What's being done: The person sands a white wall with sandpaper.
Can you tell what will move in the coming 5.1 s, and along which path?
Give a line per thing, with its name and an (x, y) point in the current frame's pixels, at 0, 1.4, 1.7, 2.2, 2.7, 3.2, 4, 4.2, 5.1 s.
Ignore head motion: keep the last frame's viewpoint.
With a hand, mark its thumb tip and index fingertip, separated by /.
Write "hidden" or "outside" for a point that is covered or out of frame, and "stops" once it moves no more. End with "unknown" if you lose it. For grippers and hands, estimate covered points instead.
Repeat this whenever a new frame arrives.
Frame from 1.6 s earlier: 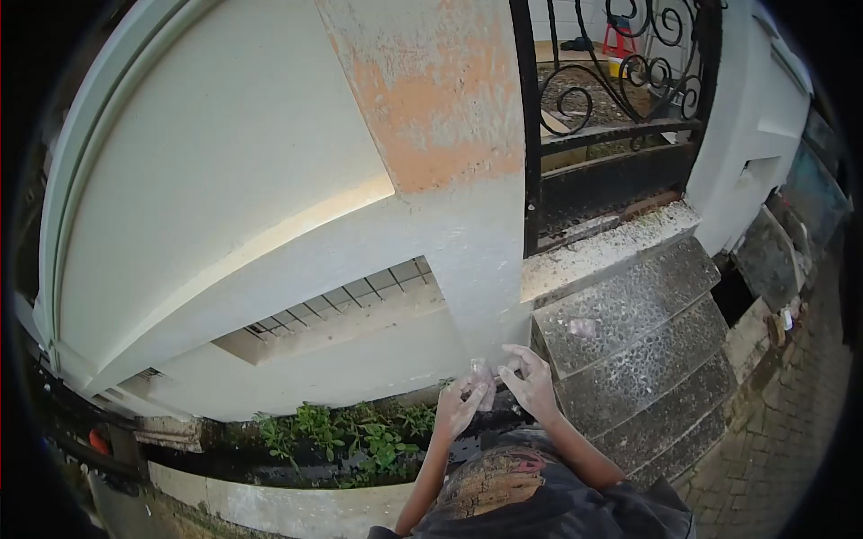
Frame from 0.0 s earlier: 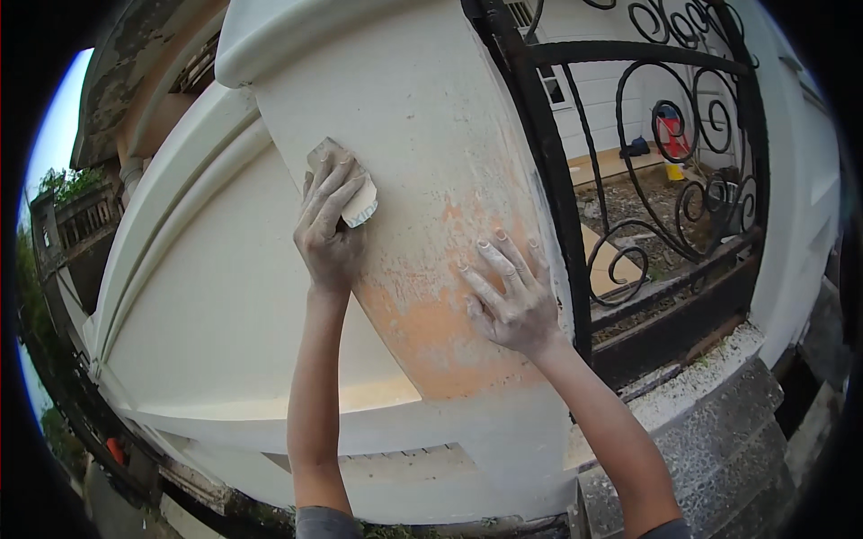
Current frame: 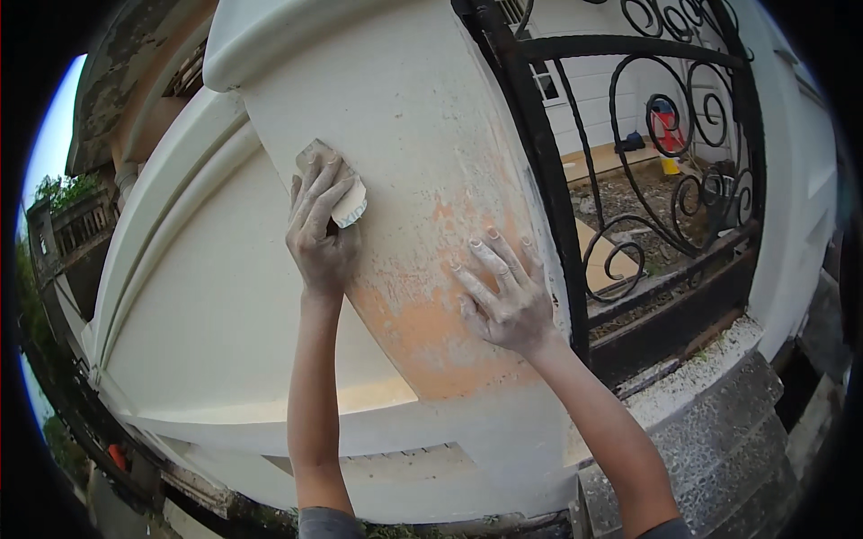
folded piece of gray sandpaper: (332, 182) (289, 121) (388, 246) (320, 183) (279, 140) (292, 152) (299, 144) (414, 185) (419, 185)
left hand: (349, 195)/(361, 175) (314, 141)/(301, 96) (391, 275)/(403, 234) (342, 212)/(333, 167) (314, 171)/(301, 128) (328, 176)/(309, 133) (350, 176)/(334, 130) (431, 223)/(428, 177) (415, 219)/(426, 176)
right hand: (468, 297)/(457, 272) (449, 230)/(436, 199) (447, 228)/(435, 203) (455, 228)/(443, 202) (456, 225)/(442, 198) (456, 223)/(443, 199) (467, 243)/(450, 220) (477, 237)/(463, 216) (473, 239)/(468, 202)

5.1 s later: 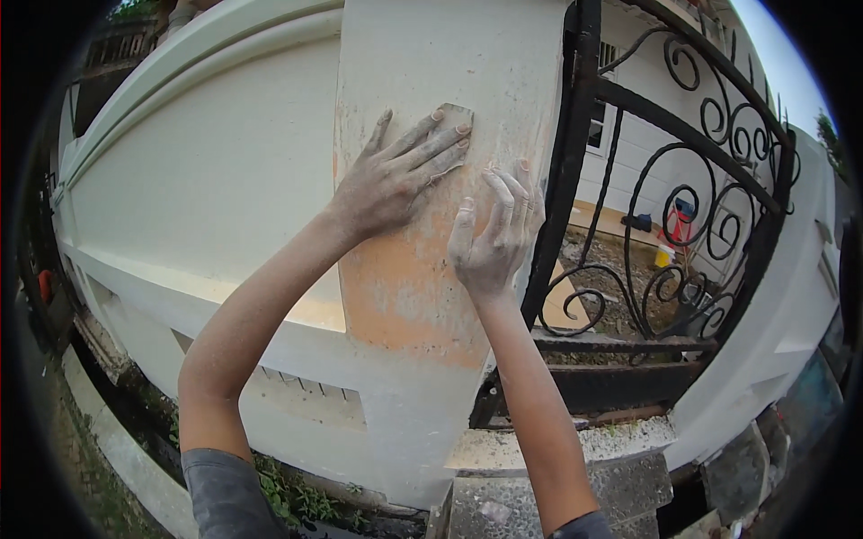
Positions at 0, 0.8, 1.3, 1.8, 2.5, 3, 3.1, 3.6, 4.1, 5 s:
folded piece of gray sandpaper: (448, 139) (458, 140) (460, 66) (471, 36) (495, 26) (538, 118) (519, 94) (446, 26) (494, 145) (408, 65)
left hand: (428, 165)/(458, 134) (439, 159)/(469, 126) (451, 103)/(483, 64) (477, 74)/(499, 37) (492, 80)/(526, 43) (521, 152)/(557, 128) (505, 124)/(539, 95) (447, 60)/(474, 23) (481, 186)/(514, 156) (409, 109)/(432, 69)
right hand: (470, 208)/(484, 173) (477, 203)/(490, 174) (479, 213)/(507, 181) (467, 210)/(497, 180) (456, 212)/(485, 182) (470, 213)/(499, 185) (464, 211)/(493, 183) (460, 209)/(491, 182) (480, 211)/(516, 184) (467, 209)/(497, 183)

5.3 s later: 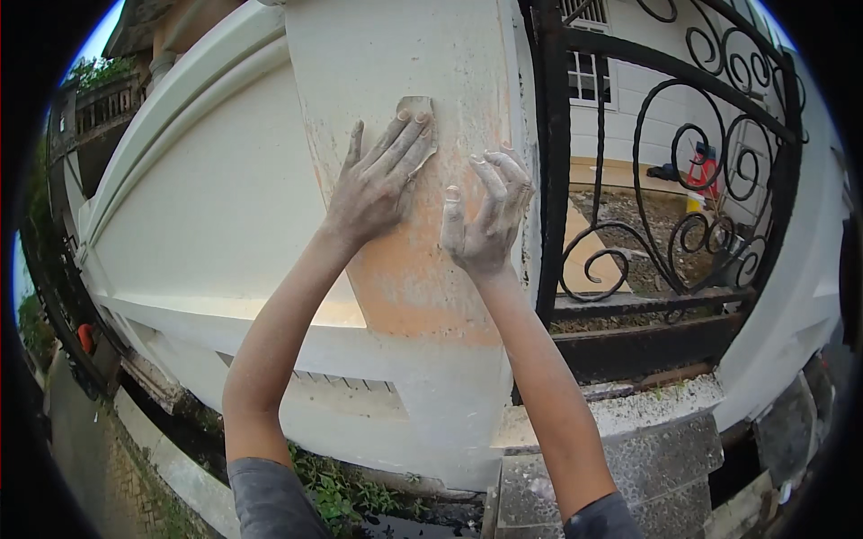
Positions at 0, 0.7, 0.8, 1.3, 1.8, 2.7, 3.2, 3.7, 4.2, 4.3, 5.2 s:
folded piece of gray sandpaper: (413, 132) (425, 169) (364, 106) (297, 83) (326, 105) (328, 138) (299, 86) (318, 64) (376, 109) (430, 207) (433, 111)
left hand: (410, 178)/(438, 139) (413, 204)/(444, 172) (364, 140)/(380, 101) (321, 117)/(323, 76) (340, 139)/(347, 99) (338, 158)/(341, 117) (312, 116)/(318, 76) (335, 96)/(339, 53) (386, 147)/(394, 99) (410, 217)/(434, 183) (413, 142)/(447, 115)
right hand: (451, 191)/(471, 160) (456, 189)/(472, 159) (448, 195)/(459, 166) (455, 189)/(461, 154) (452, 191)/(459, 157) (455, 190)/(462, 158) (449, 193)/(455, 160) (454, 190)/(457, 158) (468, 183)/(473, 153) (466, 183)/(472, 158) (458, 188)/(470, 157)

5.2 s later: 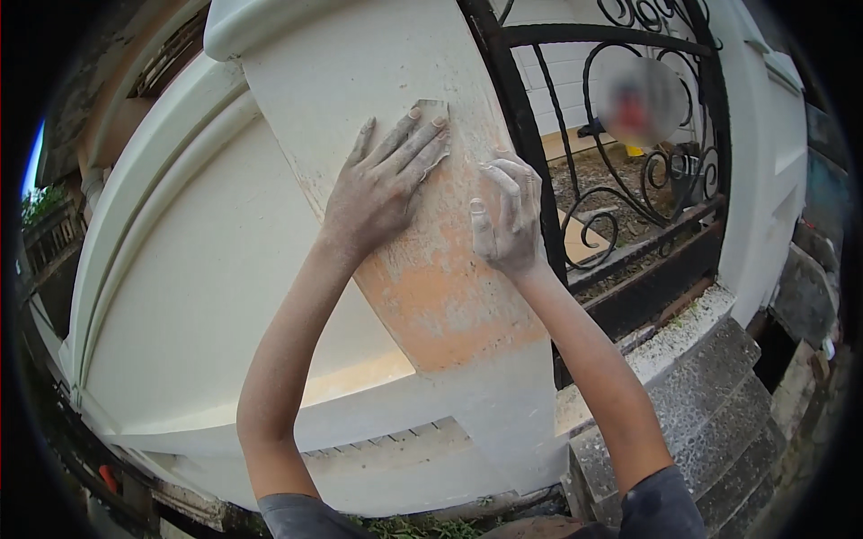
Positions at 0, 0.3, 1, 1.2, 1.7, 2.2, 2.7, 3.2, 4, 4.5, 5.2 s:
folded piece of gray sandpaper: (425, 135) (450, 163) (445, 142) (368, 76) (465, 112) (492, 142) (441, 63) (389, 62) (442, 47) (485, 129) (419, 81)
left hand: (413, 170)/(440, 135) (445, 199)/(470, 164) (441, 180)/(459, 139) (387, 117)/(399, 71) (468, 152)/(486, 111) (476, 183)/(506, 146) (454, 113)/(476, 73) (401, 112)/(418, 66) (453, 94)/(469, 52) (467, 152)/(488, 111) (443, 132)/(450, 86)
right hand: (475, 201)/(481, 167) (478, 195)/(487, 163) (465, 206)/(486, 164) (458, 214)/(488, 165) (467, 212)/(502, 162) (475, 201)/(511, 153) (474, 204)/(508, 156) (479, 207)/(511, 160) (479, 205)/(502, 167) (481, 210)/(503, 173) (474, 212)/(493, 176)

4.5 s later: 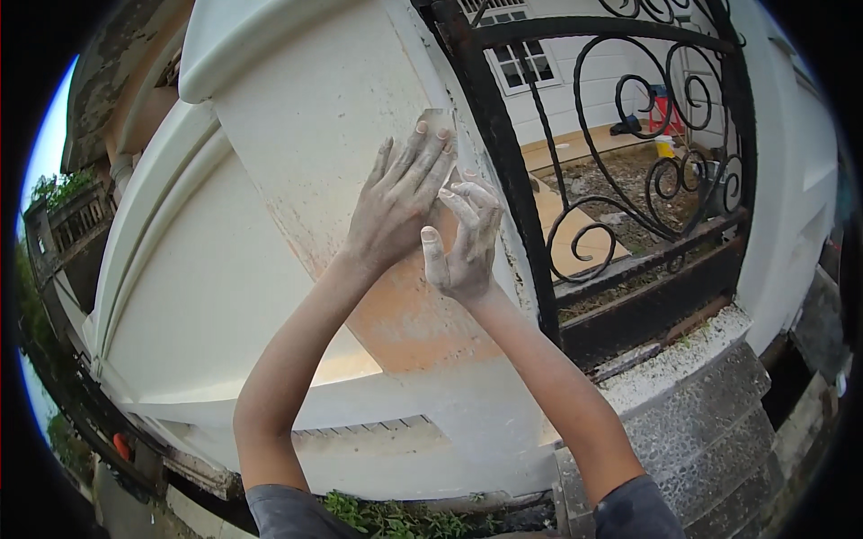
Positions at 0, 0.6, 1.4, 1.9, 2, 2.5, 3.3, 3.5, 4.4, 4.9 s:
folded piece of gray sandpaper: (434, 144) (363, 104) (364, 89) (363, 74) (441, 142) (443, 170) (418, 196) (307, 103) (385, 187) (363, 206)
left hand: (417, 169)/(436, 126) (391, 151)/(394, 105) (385, 127)/(389, 85) (401, 124)/(406, 87) (444, 188)/(459, 151) (434, 196)/(454, 158) (406, 224)/(427, 189) (339, 144)/(345, 104) (375, 220)/(388, 184) (356, 236)/(373, 202)
right hand: (421, 230)/(439, 194) (415, 232)/(427, 198) (411, 235)/(417, 203) (421, 238)/(442, 201) (426, 235)/(452, 196) (430, 231)/(459, 186) (426, 231)/(448, 191) (426, 231)/(449, 192) (429, 229)/(446, 196) (427, 230)/(440, 198)

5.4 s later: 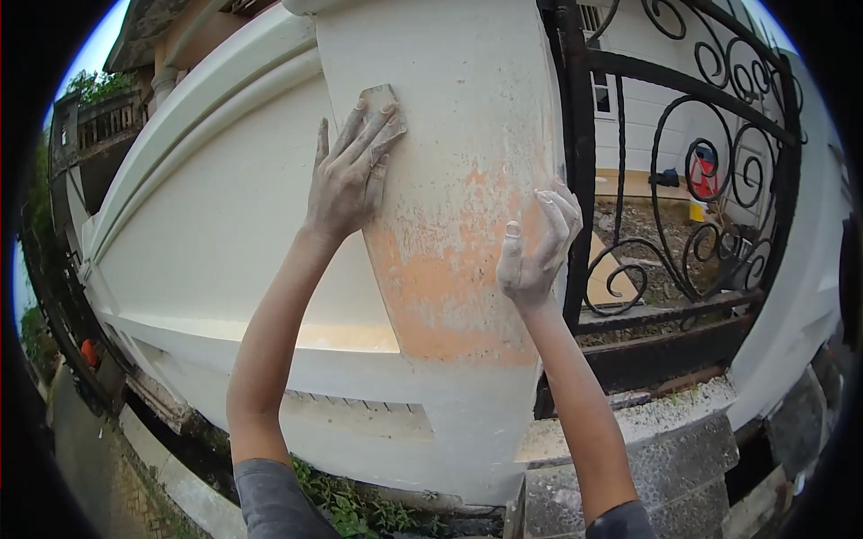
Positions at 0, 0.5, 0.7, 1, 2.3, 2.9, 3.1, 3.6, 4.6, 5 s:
folded piece of gray sandpaper: (382, 117) (347, 86) (436, 184) (445, 128) (538, 143) (540, 108) (538, 129) (471, 60) (477, 215) (449, 202)
left hand: (384, 161)/(406, 131) (368, 133)/(381, 94) (421, 208)/(448, 182) (447, 182)/(471, 147) (517, 161)/(551, 136) (523, 164)/(558, 139) (507, 160)/(548, 135) (484, 125)/(508, 91) (448, 236)/(480, 213) (417, 215)/(449, 191)
right hand: (517, 226)/(542, 195) (523, 221)/(552, 194) (519, 222)/(543, 197) (526, 220)/(551, 195) (512, 226)/(538, 199) (518, 228)/(553, 202) (518, 228)/(555, 202) (526, 232)/(564, 202) (537, 226)/(573, 198) (537, 222)/(569, 195)

